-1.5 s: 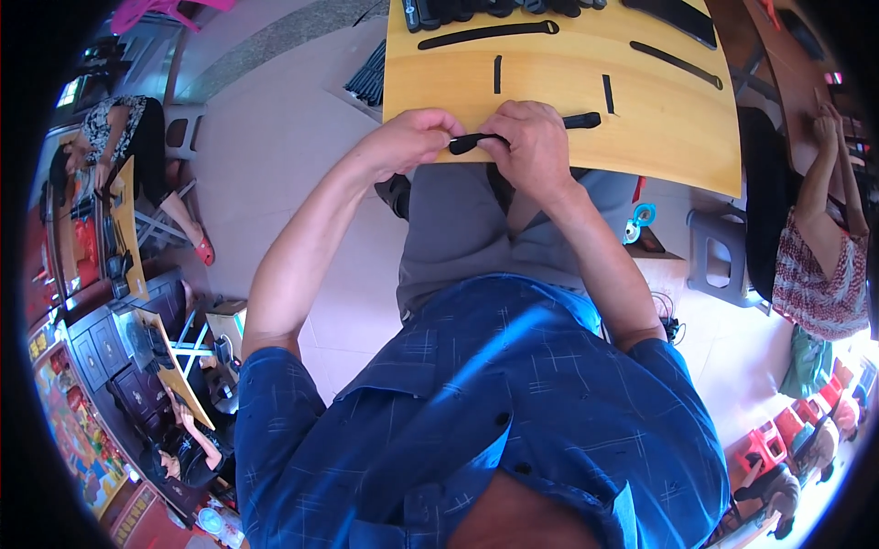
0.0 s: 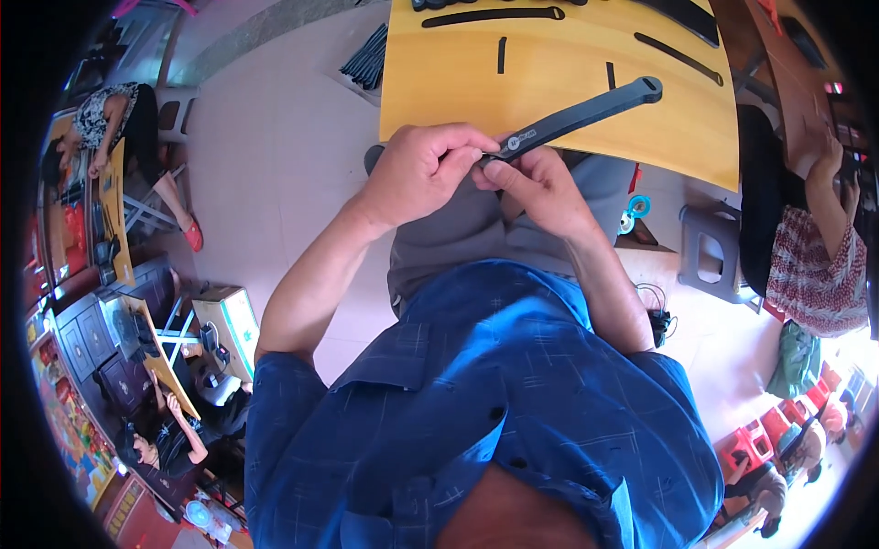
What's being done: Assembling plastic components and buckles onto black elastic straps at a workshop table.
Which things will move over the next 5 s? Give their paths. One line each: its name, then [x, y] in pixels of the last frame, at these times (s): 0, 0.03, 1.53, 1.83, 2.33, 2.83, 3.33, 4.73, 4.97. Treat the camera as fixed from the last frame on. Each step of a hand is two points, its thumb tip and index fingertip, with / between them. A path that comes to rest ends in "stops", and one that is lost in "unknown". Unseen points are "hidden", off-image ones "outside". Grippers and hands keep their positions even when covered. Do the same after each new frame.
stack of black buckle straps: [571, 118] [570, 116] [492, 214] [439, 181] [424, 204] [453, 193] [416, 188] [497, 114] [495, 115]
black strap with buckle: hidden hidden [206, 118] [204, 76] [791, 138] [690, 91] stops
thin metal pick: [486, 155] [485, 156] hidden hidden [768, 88] [628, 51] outside [410, 128] [419, 128]
left hand: [473, 150]/[492, 148] [472, 150]/[490, 147] [151, 179]/[150, 187] [170, 109]/[172, 121] [766, 113]/[749, 116] [637, 63]/[615, 66] [623, 12]/[598, 4] [422, 135]/[423, 114] [411, 129]/[411, 112]
right hand: [488, 162]/[476, 161] [488, 163]/[476, 162] [545, 275]/[557, 287] [485, 246]/[495, 263] [461, 251]/[464, 250] [476, 248]/[480, 248] [457, 251]/[462, 256] [463, 128]/[464, 113] [463, 129]/[463, 114]

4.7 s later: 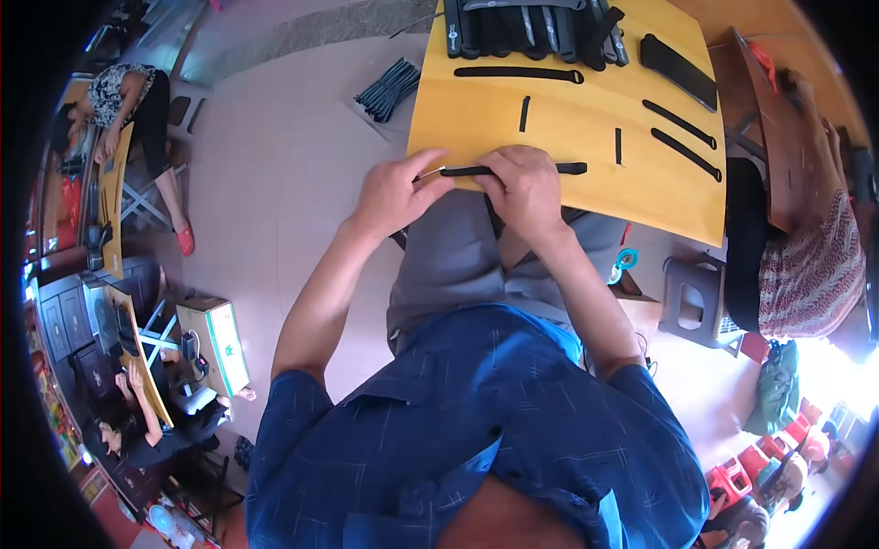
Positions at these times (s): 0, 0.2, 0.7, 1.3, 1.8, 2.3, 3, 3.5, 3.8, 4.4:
thin metal pick: [431, 172] [441, 174] [453, 175] [456, 178] [444, 178] [435, 182] [422, 183] [438, 181] stops
left hand: [442, 180]/[445, 161] [433, 174]/[435, 156] [446, 176]/[452, 162] [448, 177]/[454, 169] [434, 178]/[445, 172] [429, 181]/[442, 178] [414, 185]/[427, 172] [431, 180]/[443, 171] [430, 181]/[445, 176] [432, 183]/[449, 179]

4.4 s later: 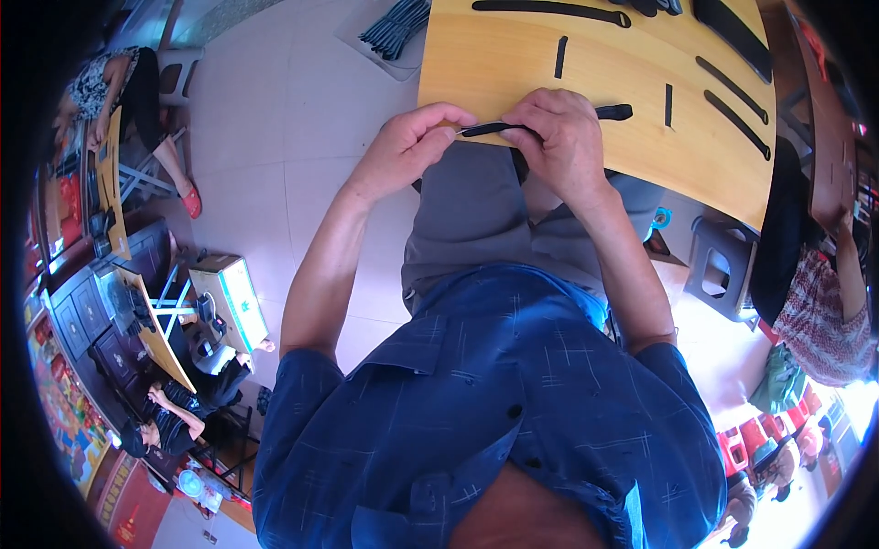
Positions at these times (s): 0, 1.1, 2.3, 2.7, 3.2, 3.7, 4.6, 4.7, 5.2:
stack of black buckle straps: [547, 121] [599, 150] [615, 136] [604, 121] [524, 99] [496, 213] [452, 220] [451, 215] [422, 131]
black strap with buckle: hidden hidden hidden hidden hidden [111, 183] [760, 186] [732, 166] [725, 152]
thin metal pick: [459, 133] [504, 169] [539, 223] hidden hidden hidden [755, 137] [716, 110] [675, 92]
left hand: [451, 133]/[472, 128] [498, 172]/[521, 161] [526, 219]/[545, 222] [554, 264]/[565, 229] [528, 197]/[525, 198] [105, 195]/[112, 206] [763, 162]/[756, 165] [728, 133]/[718, 136] [689, 104]/[677, 106]
right hand: [511, 133]/[513, 121] [524, 163]/[511, 169] [545, 232]/[529, 229] [555, 243]/[543, 243] [536, 217]/[533, 240] [542, 279]/[551, 285] [474, 253]/[474, 257] [477, 254]/[476, 258] [488, 250]/[487, 253]

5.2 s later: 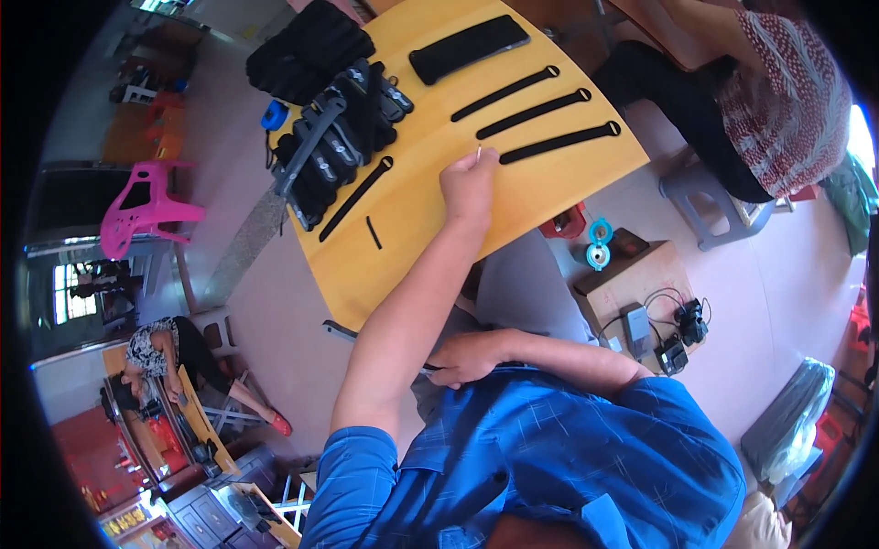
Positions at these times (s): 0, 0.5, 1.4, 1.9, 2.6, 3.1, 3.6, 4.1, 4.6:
stack of black buckle straps: [346, 334] [361, 342] [399, 283] [425, 289] [426, 261] [410, 267] [417, 273] stops
thin metal pick: [478, 154] [563, 165] hidden hidden [377, 288] [377, 296] [377, 305] [386, 292] [387, 294]
left hand: [492, 150]/[494, 157] [561, 173]/[552, 141] [405, 362]/[382, 335] [394, 332]/[388, 322] [380, 295]/[373, 286] [375, 328]/[375, 325] [375, 311]/[372, 309] [381, 298]/[381, 299] [384, 297]/[383, 297]
right hand: [433, 379]/[446, 379] [435, 384]/[441, 383] [412, 345]/[406, 350] [399, 326]/[393, 332] [406, 284]/[399, 275] [395, 283]/[398, 278] [405, 287]/[399, 281] stops

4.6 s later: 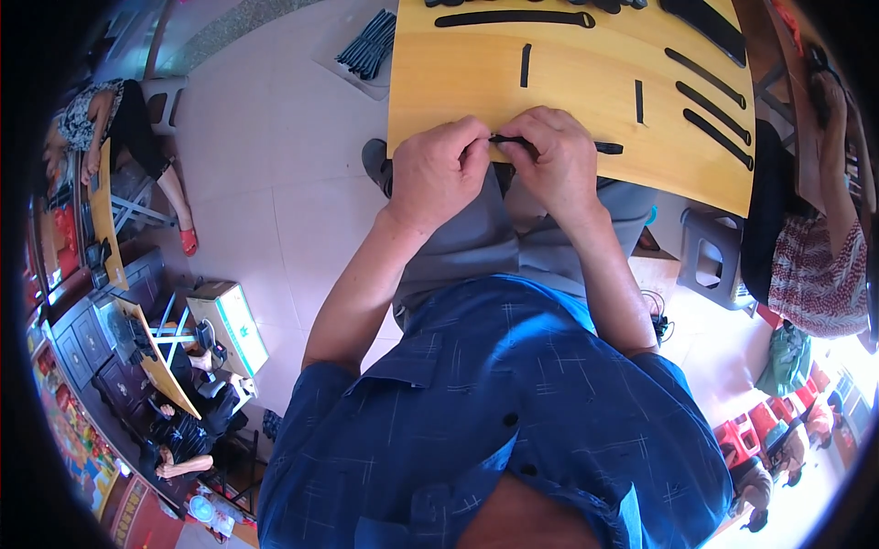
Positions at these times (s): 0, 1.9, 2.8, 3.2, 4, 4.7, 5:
stack of black buckle straps: [554, 143] [538, 143] [542, 125] [609, 135] [607, 169] [623, 217] [549, 181]
thin metal pick: [492, 139] hidden hidden hidden hidden hidden [522, 269]
left hand: [482, 139]/[483, 139] [450, 151]/[461, 142] [466, 135]/[473, 125] [509, 152]/[519, 139] [513, 226]/[524, 211] [516, 279]/[523, 275] [511, 262]/[513, 262]
right hand: [509, 145]/[511, 135] [515, 151]/[511, 143] [513, 127]/[513, 120] [530, 167]/[519, 158] [522, 203]/[508, 203] [525, 256]/[513, 257] [533, 265]/[534, 249]

